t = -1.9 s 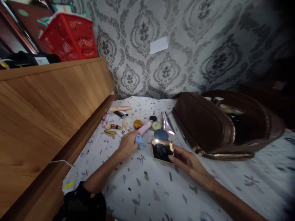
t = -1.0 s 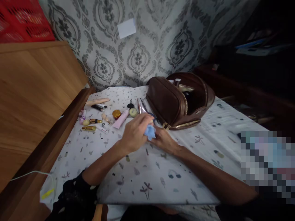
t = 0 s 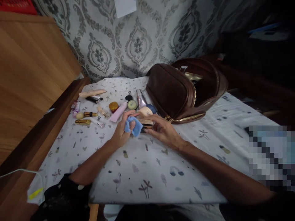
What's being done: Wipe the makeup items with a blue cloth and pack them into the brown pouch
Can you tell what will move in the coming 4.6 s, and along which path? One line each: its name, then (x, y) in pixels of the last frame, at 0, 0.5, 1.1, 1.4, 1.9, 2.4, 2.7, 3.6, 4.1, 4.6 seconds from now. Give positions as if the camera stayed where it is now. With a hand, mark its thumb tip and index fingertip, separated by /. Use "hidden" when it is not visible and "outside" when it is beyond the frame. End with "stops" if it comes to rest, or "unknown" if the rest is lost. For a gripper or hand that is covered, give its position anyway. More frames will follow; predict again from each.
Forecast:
blue cloth: (133, 126) (138, 129) (130, 122) (133, 125) (139, 130) (132, 126) (130, 126) (133, 129) (128, 126) (138, 134)
square gold and black compact: (147, 125) (148, 119) (145, 124) (147, 124) (149, 123) (145, 124) (146, 124) (148, 118) (146, 122) (145, 118)
left hand: (134, 121)/(135, 112) (142, 132)/(140, 122) (136, 120)/(134, 118) (135, 120)/(139, 120) (143, 132)/(140, 121) (137, 122)/(137, 118) (135, 120)/(136, 119) (137, 125)/(138, 121) (132, 119)/(132, 117) (145, 134)/(145, 120)
right hand: (144, 129)/(141, 119) (147, 125)/(147, 117) (143, 132)/(142, 124) (144, 130)/(142, 121) (146, 125)/(146, 121) (149, 120)/(150, 119) (148, 121)/(146, 115) (150, 118)/(153, 116) (147, 125)/(146, 119) (148, 121)/(147, 118)

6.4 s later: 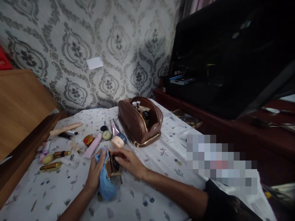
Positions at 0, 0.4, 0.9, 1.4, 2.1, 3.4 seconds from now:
blue cloth: (106, 179) (110, 175) (118, 160) (130, 118) (133, 121) (127, 121)
square gold and black compact: (114, 164) (116, 164) (133, 153) (159, 117) (159, 109) hidden
left hand: (105, 151)/(106, 151) (114, 147)/(113, 153) (125, 139)/(124, 141) (144, 107)/(143, 109) (148, 120)/(147, 113) (137, 110)/(134, 101)
right hand: (114, 157)/(112, 156) (108, 178)/(113, 154) (137, 163)/(132, 157) (165, 117)/(164, 119) (164, 109)/(161, 100) (148, 114)/(144, 110)

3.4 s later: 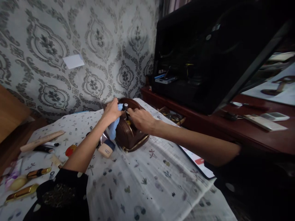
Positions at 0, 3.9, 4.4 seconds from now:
left hand: (123, 113)/(119, 104) (124, 117)/(122, 109) (127, 121)/(126, 111)
right hand: (134, 118)/(130, 113) (148, 137)/(145, 142) (147, 148)/(144, 136)

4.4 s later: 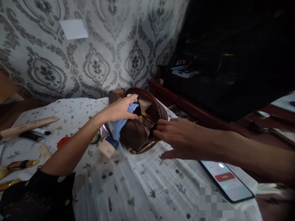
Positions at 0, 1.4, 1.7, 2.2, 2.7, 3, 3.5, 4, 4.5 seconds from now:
blue cloth: (120, 125) (124, 122) (125, 122) (125, 127) (124, 129) (125, 130) (124, 130) (126, 128) (125, 128)
makeup bottle with black cap: (137, 111) (147, 114) (153, 115) (159, 119) (157, 119) (157, 121) hidden hidden hidden
left hand: (138, 117)/(138, 105) (144, 118)/(146, 108) (150, 121)/(154, 112) (157, 124)/(160, 119) (155, 124)/(157, 115) (154, 127)/(156, 120) (154, 126)/(154, 119) stops
right hand: (162, 155)/(158, 139) (171, 138)/(155, 141) (167, 138)/(155, 141) (167, 140)/(158, 143) (169, 129)/(166, 133) (169, 127)/(169, 134) (171, 116)/(160, 116) (169, 116)/(159, 114) (170, 112)/(158, 113)

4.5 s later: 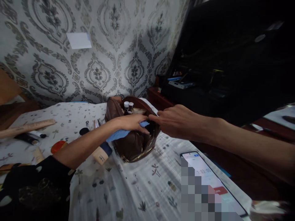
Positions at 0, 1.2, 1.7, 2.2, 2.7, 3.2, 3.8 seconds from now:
blue cloth: (119, 134) (104, 153) (107, 156) (118, 144) (104, 161) (99, 170) (97, 171)
left hand: (149, 134)/(150, 127) (130, 130)/(136, 129) (123, 134)/(141, 133) (113, 138)/(137, 135) (114, 139)/(136, 133) (117, 139)/(136, 134) (111, 140)/(136, 134)
right hand: (162, 122)/(151, 121) (145, 128)/(140, 123) (153, 132)/(141, 118) (147, 130)/(142, 117) (146, 132)/(143, 110) (141, 134)/(146, 112) (146, 128)/(143, 125)

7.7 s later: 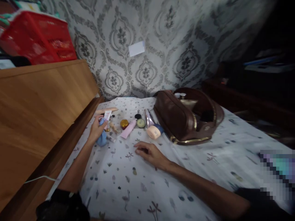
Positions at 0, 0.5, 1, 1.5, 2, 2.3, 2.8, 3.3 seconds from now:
blue cloth: (102, 135) (138, 159) (143, 160) (144, 161) (141, 160) (144, 160) (142, 161) (142, 157)
small lilac and white tube: (106, 117) (142, 139) (144, 148) (150, 147) (148, 145) (150, 148) (149, 146) (148, 145)
left hand: (107, 121)/(104, 116) (143, 159)/(143, 146) (141, 145)/(142, 136) (148, 143)/(147, 137) (144, 144)/(139, 142) (146, 145)/(145, 140) (146, 150)/(146, 141) (143, 144)/(141, 143)
right hand: (137, 151)/(134, 149) (140, 145)/(142, 133) (144, 155)/(142, 143) (149, 150)/(146, 143) (149, 147)/(148, 136) (147, 150)/(147, 147) (146, 149)/(149, 146) (147, 147)/(147, 144)

